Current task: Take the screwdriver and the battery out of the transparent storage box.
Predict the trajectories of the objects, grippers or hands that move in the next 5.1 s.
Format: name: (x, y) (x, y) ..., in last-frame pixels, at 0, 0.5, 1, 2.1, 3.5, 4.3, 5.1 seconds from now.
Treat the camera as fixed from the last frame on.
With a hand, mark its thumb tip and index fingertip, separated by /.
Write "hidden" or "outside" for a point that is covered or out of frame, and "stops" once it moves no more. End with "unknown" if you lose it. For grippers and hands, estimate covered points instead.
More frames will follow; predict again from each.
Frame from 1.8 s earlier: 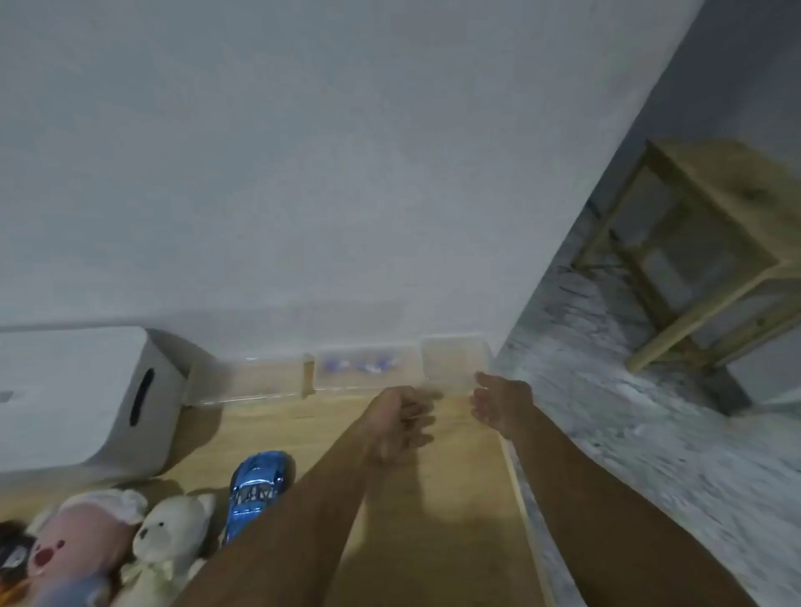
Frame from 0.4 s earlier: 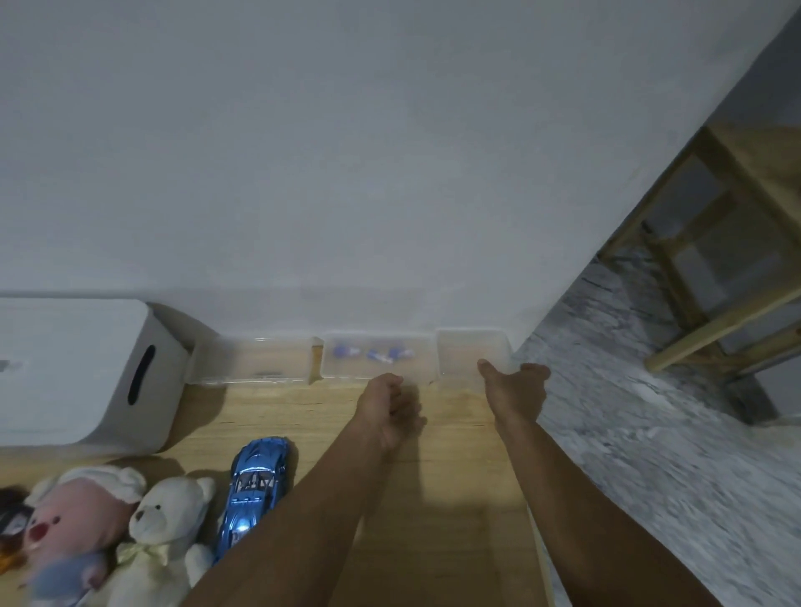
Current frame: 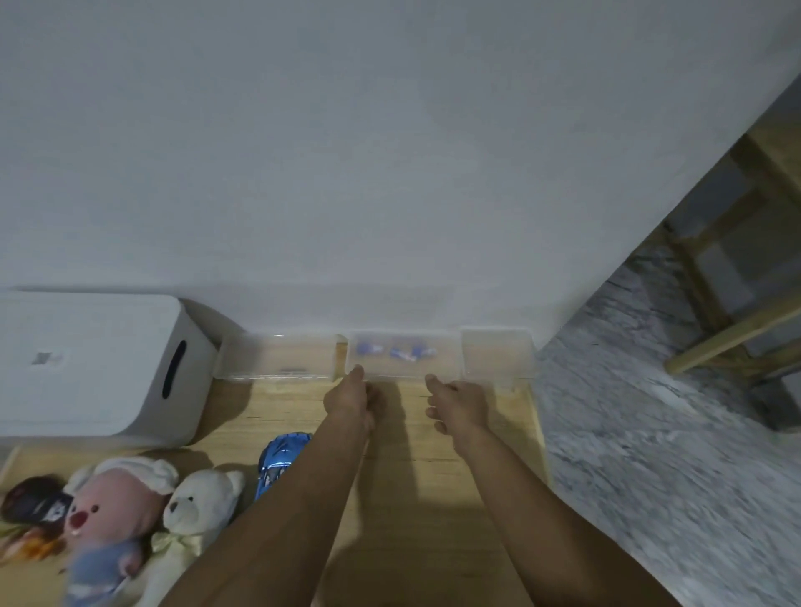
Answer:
small black screwdriver: (293, 370) (293, 370) (293, 370) (293, 370) (293, 370) (279, 354) (313, 404)
left hand: (367, 367)/(368, 375) (367, 363)/(377, 371) (365, 356)/(381, 368) (241, 379)/(245, 380) (264, 411)/(238, 361) (265, 413)/(238, 361) (254, 409)/(248, 380)
right hand: (427, 374)/(429, 394) (438, 365)/(424, 382) (435, 357)/(425, 372) (300, 371)/(301, 385) (285, 345)/(286, 358) (286, 360)/(279, 354) (330, 412)/(317, 413)

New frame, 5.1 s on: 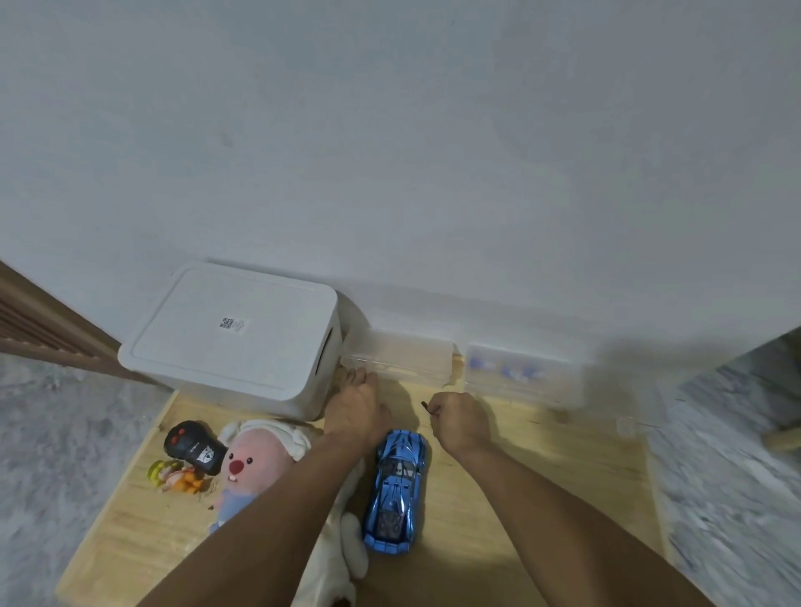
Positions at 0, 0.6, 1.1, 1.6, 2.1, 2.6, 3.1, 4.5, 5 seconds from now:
blue and white battery: (513, 373) (513, 373) (513, 373) (513, 373) (513, 373) (513, 373) (504, 375) (509, 421) (510, 420)
blue and white battery: (532, 372) (532, 372) (532, 372) hidden hidden hidden hidden hidden (518, 420)
left hand: (380, 401)/(373, 373) (460, 423)/(458, 400) (476, 417)/(482, 381) (471, 425)/(478, 375) (471, 434)/(479, 381) (470, 432)/(479, 380) (469, 433)/(479, 380) (463, 427)/(475, 376) (468, 430)/(477, 377)
right hand: (442, 418)/(428, 416) (521, 413)/(518, 403) (528, 418)/(509, 411) (537, 390)/(528, 377) (542, 382)/(532, 376) (541, 378)/(531, 370) (524, 383)/(511, 375) (509, 421)/(517, 428) (510, 413)/(523, 424)

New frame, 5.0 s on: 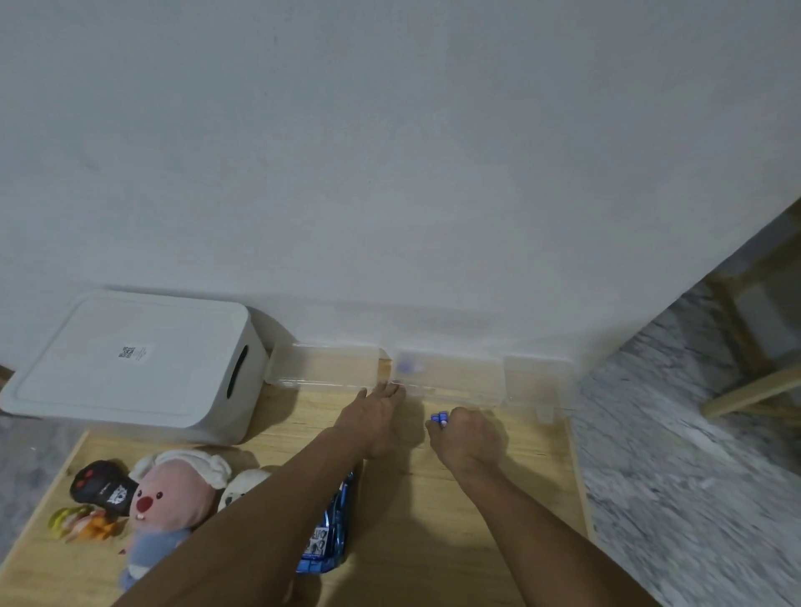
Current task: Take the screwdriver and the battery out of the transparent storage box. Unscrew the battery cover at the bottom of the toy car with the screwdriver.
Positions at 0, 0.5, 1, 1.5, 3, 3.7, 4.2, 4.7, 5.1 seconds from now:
blue toy car: (330, 526) (330, 526) (330, 526) (330, 526) (330, 526) (330, 526) (327, 512) (334, 496) (322, 480)
blue and white battery: (409, 367) (409, 367) (416, 373) (440, 387) (459, 432) stops
left hand: (395, 434)/(403, 380) (398, 435)/(400, 360) (395, 444)/(402, 379) (405, 444)/(405, 380) (375, 455)/(371, 403) (290, 486)/(284, 449) (339, 499)/(314, 464) (337, 500)/(298, 451) (335, 473)/(305, 451)
right hand: (436, 412)/(451, 422) (437, 380)/(429, 371) (422, 377)/(421, 375) (445, 393)/(440, 385) (475, 435)/(465, 429) (397, 445)/(392, 435) (365, 443)/(362, 426) (370, 421)/(364, 415) (367, 422)/(366, 421)

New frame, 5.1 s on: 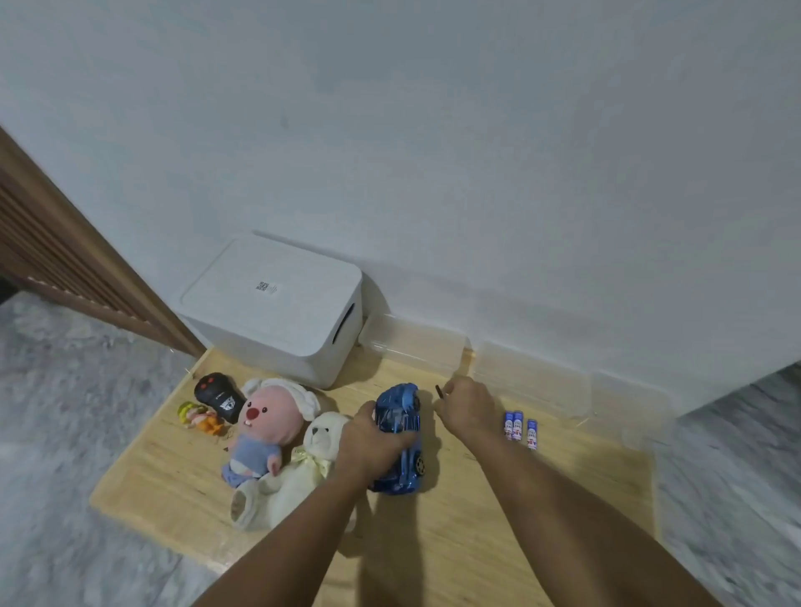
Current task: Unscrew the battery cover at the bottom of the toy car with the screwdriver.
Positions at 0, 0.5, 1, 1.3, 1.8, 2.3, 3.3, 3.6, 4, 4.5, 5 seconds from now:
blue toy car: (398, 438) (394, 402) (416, 407) (425, 405) (436, 408) (439, 409) (443, 405) stops
small black screwdriver: (441, 393) (462, 367) (460, 358) (465, 353) (471, 354) (472, 355) (470, 349) stops
black battery cover: hidden hidden (419, 402) (429, 400) (441, 402) (442, 403) (447, 399) stops
left hand: (413, 434)/(386, 409) (406, 383)/(411, 394) (410, 389)/(423, 396) (418, 386)/(431, 391) (428, 385)/(450, 359) (431, 383)/(452, 356) (442, 388)/(434, 343) stops
right hand: (445, 398)/(444, 398) (464, 367)/(464, 364) (464, 357)/(469, 336) (469, 354)/(473, 331) (474, 353)/(485, 340) (474, 354)/(483, 339) (463, 344)/(476, 331) (473, 342)/(471, 323) (478, 337)/(477, 317) (475, 337)/(472, 312) (469, 331)/(469, 311)

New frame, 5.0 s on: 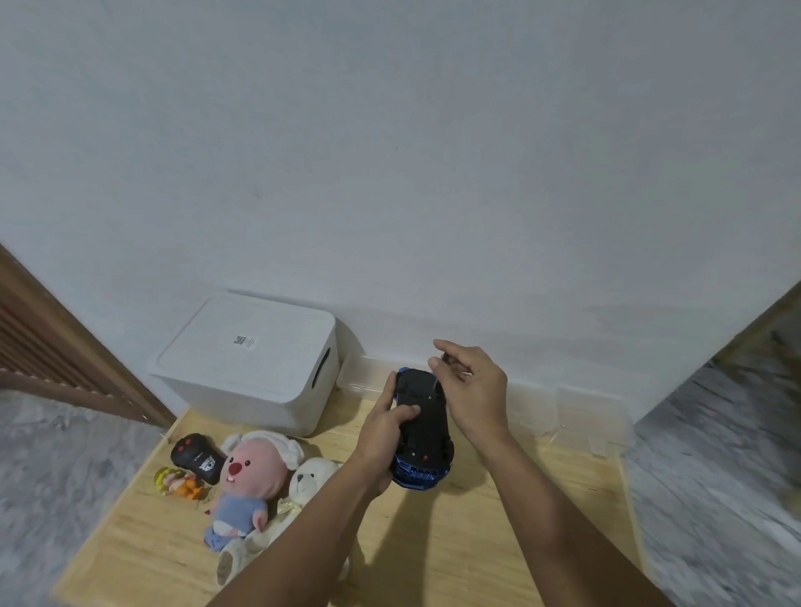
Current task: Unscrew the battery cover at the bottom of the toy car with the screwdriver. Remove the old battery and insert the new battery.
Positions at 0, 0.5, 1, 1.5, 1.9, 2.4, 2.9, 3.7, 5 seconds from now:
blue toy car: (422, 429) (423, 431) (420, 433) (413, 437) (393, 455) (389, 454) (389, 455) (365, 454) (411, 443)
small black screwdriver: (441, 370) (442, 372) (450, 388) (452, 426) (454, 455) (455, 487) (452, 480) stops
black battery cover: (425, 422) (427, 423) (424, 425) (418, 430) (397, 449) (392, 449) (391, 447) (405, 434) hidden
blue and white battery: hidden hidden hidden hidden hidden hidden hidden (363, 436) (413, 427)
blue and white battery: hidden hidden hidden hidden hidden hidden hidden (365, 444) (414, 437)
blue and white battery: hidden hidden hidden hidden hidden hidden hidden (366, 451) (414, 446)
left hand: (417, 412)/(407, 371) (418, 415)/(408, 373) (416, 416)/(404, 374) (412, 425)/(398, 377) (390, 439)/(371, 399) (384, 437)/(372, 400) (371, 429)/(379, 399) (350, 436)/(365, 419) (400, 431)/(391, 388)
right hand: (437, 359)/(434, 340) (441, 359)/(437, 341) (437, 386)/(425, 386) (431, 404)/(427, 405) (459, 475)/(449, 463) (459, 473)/(442, 458) (440, 427)/(429, 422) (411, 427)/(417, 420) (427, 432)/(419, 428)

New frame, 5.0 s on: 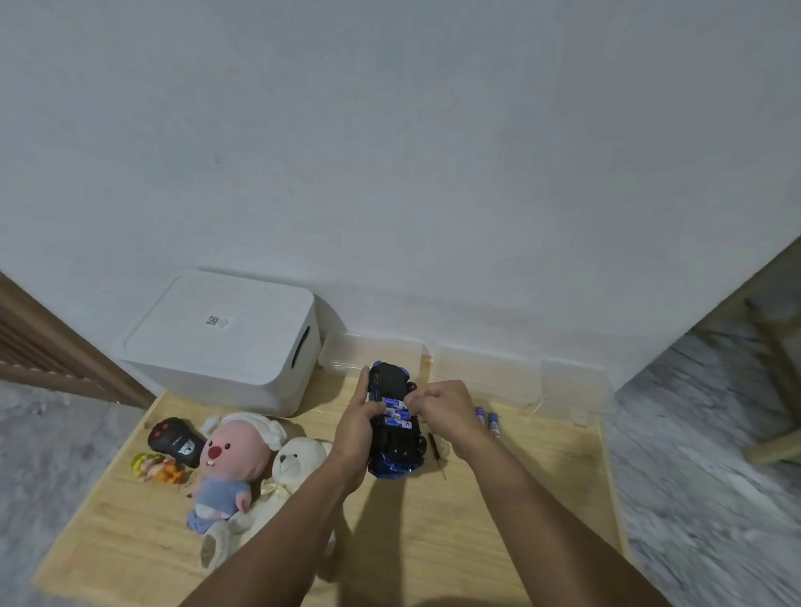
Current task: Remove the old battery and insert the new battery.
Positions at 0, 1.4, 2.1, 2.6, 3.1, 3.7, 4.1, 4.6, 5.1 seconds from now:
blue toy car: (394, 421) (396, 400) (374, 400) (383, 393) (388, 389) (397, 402) (382, 414) (394, 471) (404, 465)
blue and white battery: (397, 404) hidden hidden (432, 395) (439, 426) (450, 433) (457, 438) (483, 458) (526, 478)
blue and white battery: (398, 414) (399, 390) (375, 394) (420, 378) (434, 394) (451, 414) (462, 427) (488, 451) (529, 469)
blue and white battery: (398, 423) (400, 399) (383, 407) (389, 396) (398, 395) (407, 398) (454, 413) (477, 440) (523, 460)
left hand: (383, 409)/(373, 366) (388, 405)/(389, 348) (373, 415)/(371, 346) (374, 394)/(374, 342) (386, 390)/(371, 336) (395, 399)/(372, 358) (381, 402)/(395, 407) (411, 489)/(383, 465) (428, 473)/(379, 434)
right hand: (410, 409)/(402, 405) (410, 378)/(402, 378) (381, 387)/(387, 387) (423, 369)/(411, 359) (417, 401)/(408, 402) (415, 394)/(420, 390) (447, 406)/(438, 400) (467, 427)/(461, 423) (512, 443)/(506, 443)

